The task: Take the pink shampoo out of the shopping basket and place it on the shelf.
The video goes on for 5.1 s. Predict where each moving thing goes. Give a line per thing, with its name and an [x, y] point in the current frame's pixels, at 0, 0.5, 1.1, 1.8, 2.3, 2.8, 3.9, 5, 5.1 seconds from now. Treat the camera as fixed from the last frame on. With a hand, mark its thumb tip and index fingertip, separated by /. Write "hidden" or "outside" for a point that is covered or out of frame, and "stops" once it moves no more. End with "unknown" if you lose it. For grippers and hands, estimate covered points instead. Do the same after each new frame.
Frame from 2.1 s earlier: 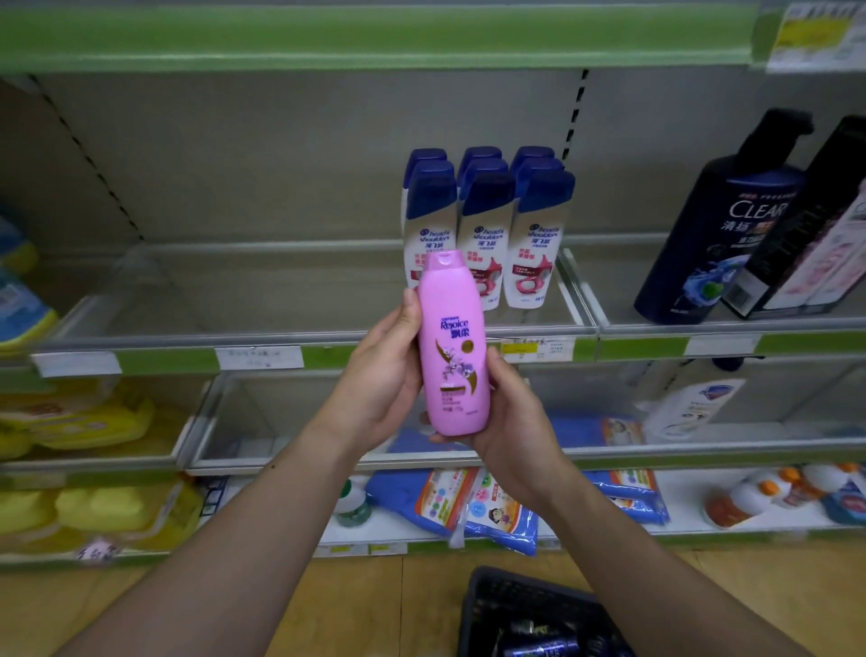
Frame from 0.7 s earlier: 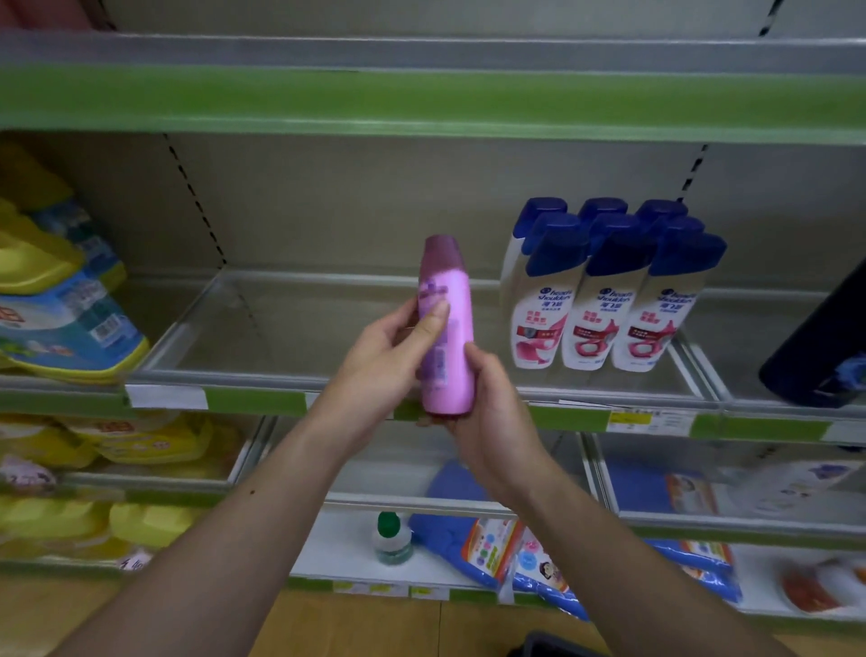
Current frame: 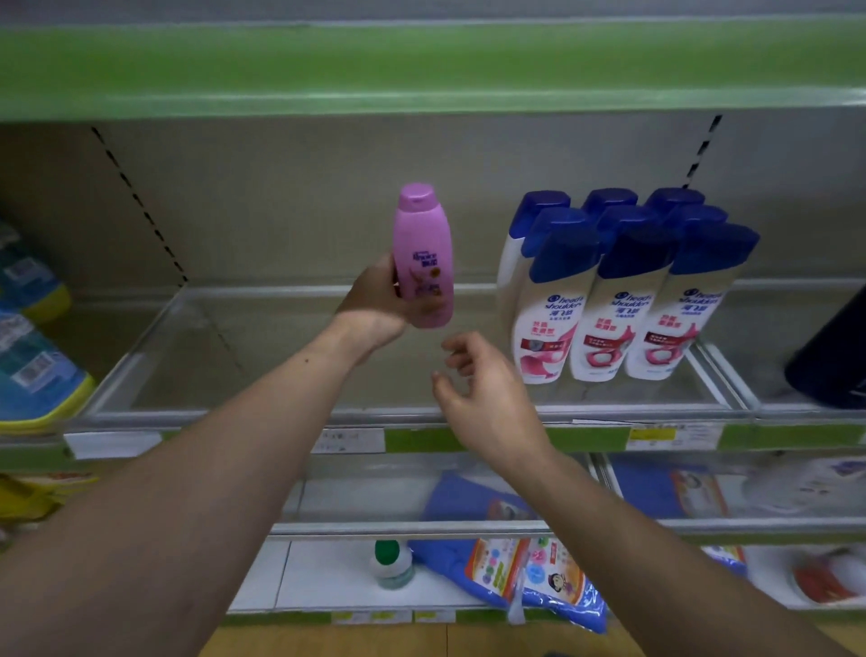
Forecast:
pink shampoo bottle: hidden hidden hidden hidden outside outside outside [543, 425] [503, 409]
left hand: [442, 313]/[428, 277] [433, 323]/[419, 284] [521, 443]/[544, 476] outside outside outside outside [535, 448]/[509, 413] [507, 447]/[472, 409]
right hand: [437, 370]/[444, 341] [438, 371]/[437, 357] [579, 471]/[579, 505] outside outside outside outside [492, 481]/[562, 376] [459, 461]/[517, 363]

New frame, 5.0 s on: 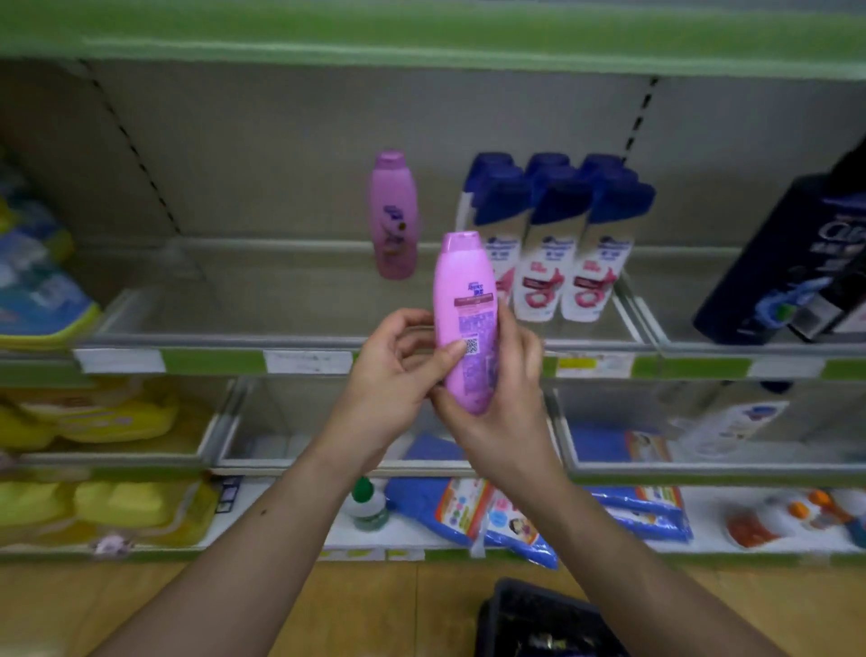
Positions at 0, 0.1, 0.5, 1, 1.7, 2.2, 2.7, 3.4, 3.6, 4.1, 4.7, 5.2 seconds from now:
pink shampoo bottle: [465, 322] [439, 312] [389, 334] [380, 318] [378, 316] [357, 254] [393, 242] stops
left hand: [463, 346]/[447, 324] [440, 344]/[417, 320] [351, 284]/[389, 328] [349, 269]/[383, 295] [388, 327]/[380, 278] [356, 282]/[354, 248] [392, 268]/[382, 246] [379, 277]/[378, 276] [458, 375]/[466, 398] [596, 603]/[605, 626] outside outside
right hand: [432, 378]/[491, 298] [408, 364]/[457, 288] [403, 320]/[354, 340] [401, 313]/[364, 331] [360, 359]/[364, 327] [344, 292]/[351, 256] [388, 269]/[406, 255] [406, 294]/[409, 301] [478, 372]/[478, 408] [647, 604]/[642, 629] outside outside

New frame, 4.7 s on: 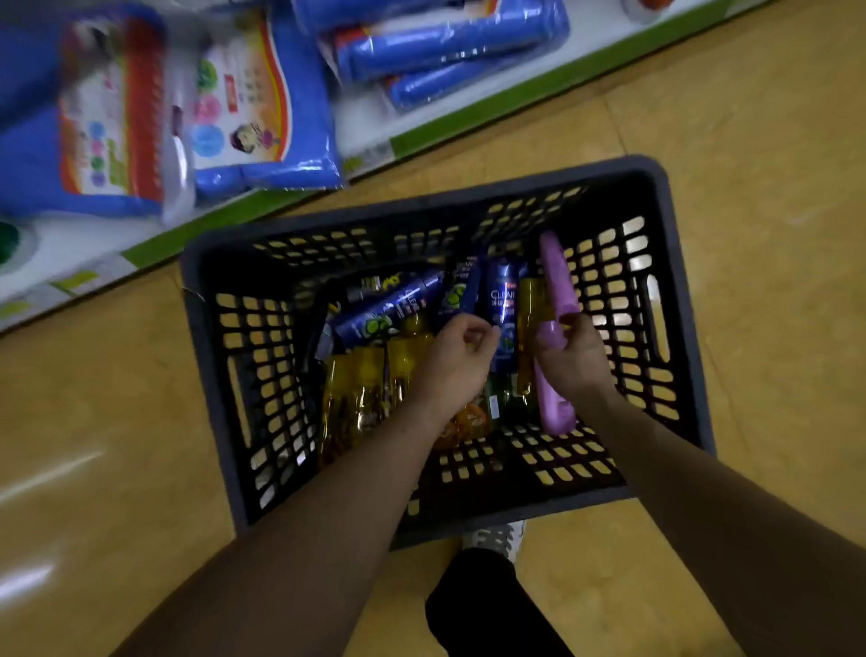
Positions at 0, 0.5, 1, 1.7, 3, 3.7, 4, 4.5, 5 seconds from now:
pink shampoo bottle: [553, 379] [545, 378] [509, 248] hidden hidden hidden hidden hidden hidden
left hand: [497, 327]/[495, 327] [519, 341]/[508, 332] [485, 227]/[484, 221] unknown
right hand: [536, 341]/[552, 322] [521, 367]/[541, 334] [521, 189]/[471, 215] unknown

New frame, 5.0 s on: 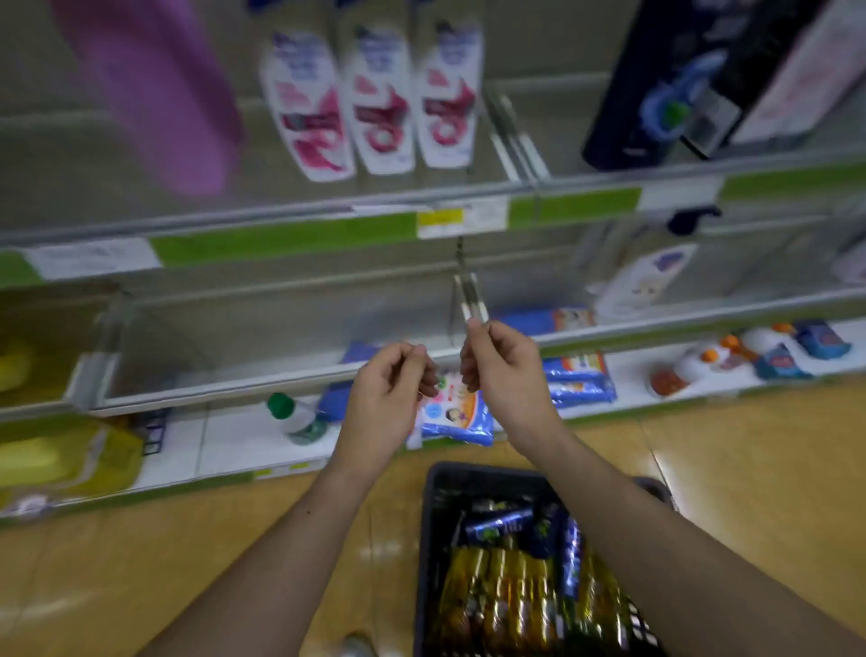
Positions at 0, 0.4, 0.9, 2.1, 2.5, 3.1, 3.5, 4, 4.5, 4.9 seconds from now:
pink shampoo bottle: hidden hidden [617, 541] [606, 501] [564, 452] [461, 387] [379, 366] [230, 314] [46, 152] [7, 47]
left hand: [417, 354]/[428, 377] [570, 481]/[575, 501] [582, 549]/[587, 554] [588, 488]/[594, 492] [547, 426]/[549, 431] [436, 363]/[453, 353] [360, 340]/[393, 339] [223, 276]/[304, 288] [135, 164]/[111, 122] [100, 135]/[86, 85]
right hand: [472, 325]/[468, 361] [607, 477]/[604, 508] [606, 564]/[624, 553] [597, 532]/[585, 512] [579, 450]/[534, 442] [454, 387]/[436, 385] [366, 403]/[414, 352] [261, 344]/[265, 312] [152, 248]/[158, 210] [112, 156]/[135, 117]

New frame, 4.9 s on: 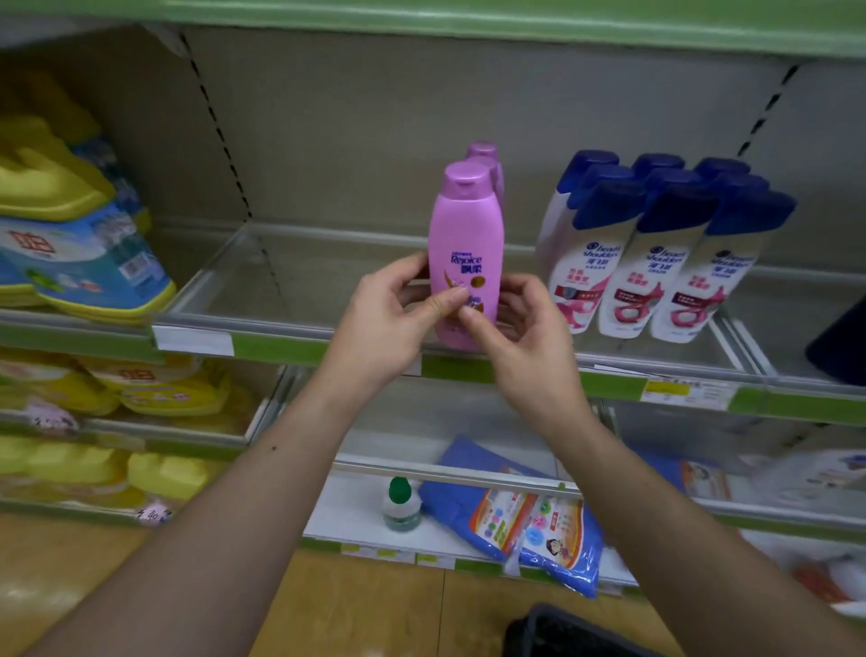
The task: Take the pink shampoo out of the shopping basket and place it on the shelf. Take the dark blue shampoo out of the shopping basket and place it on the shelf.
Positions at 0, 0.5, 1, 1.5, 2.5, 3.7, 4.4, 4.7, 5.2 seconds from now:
pink shampoo bottle: [483, 150] [483, 150] [483, 150] [481, 151] [506, 144] hidden hidden hidden hidden
pink shampoo bottle: [484, 165] [484, 165] [484, 165] [479, 162] [507, 158] hidden hidden hidden hidden
pink shampoo bottle: [462, 246] [462, 246] [462, 246] [478, 183] [507, 177] hidden hidden hidden hidden
pink shampoo bottle: [465, 257] [464, 269] [466, 270] [465, 271] [496, 257] [522, 286] hidden hidden hidden
left hand: [458, 297]/[459, 263] [463, 302]/[447, 271] [456, 248]/[441, 235] [424, 211]/[480, 232] [456, 207]/[503, 216] [646, 533]/[662, 575] outside outside outside
right hand: [460, 312]/[479, 286] [454, 308]/[483, 286] [447, 323]/[488, 259] [505, 227]/[451, 242] [526, 232]/[488, 236] [725, 541]/[717, 580] outside outside outside

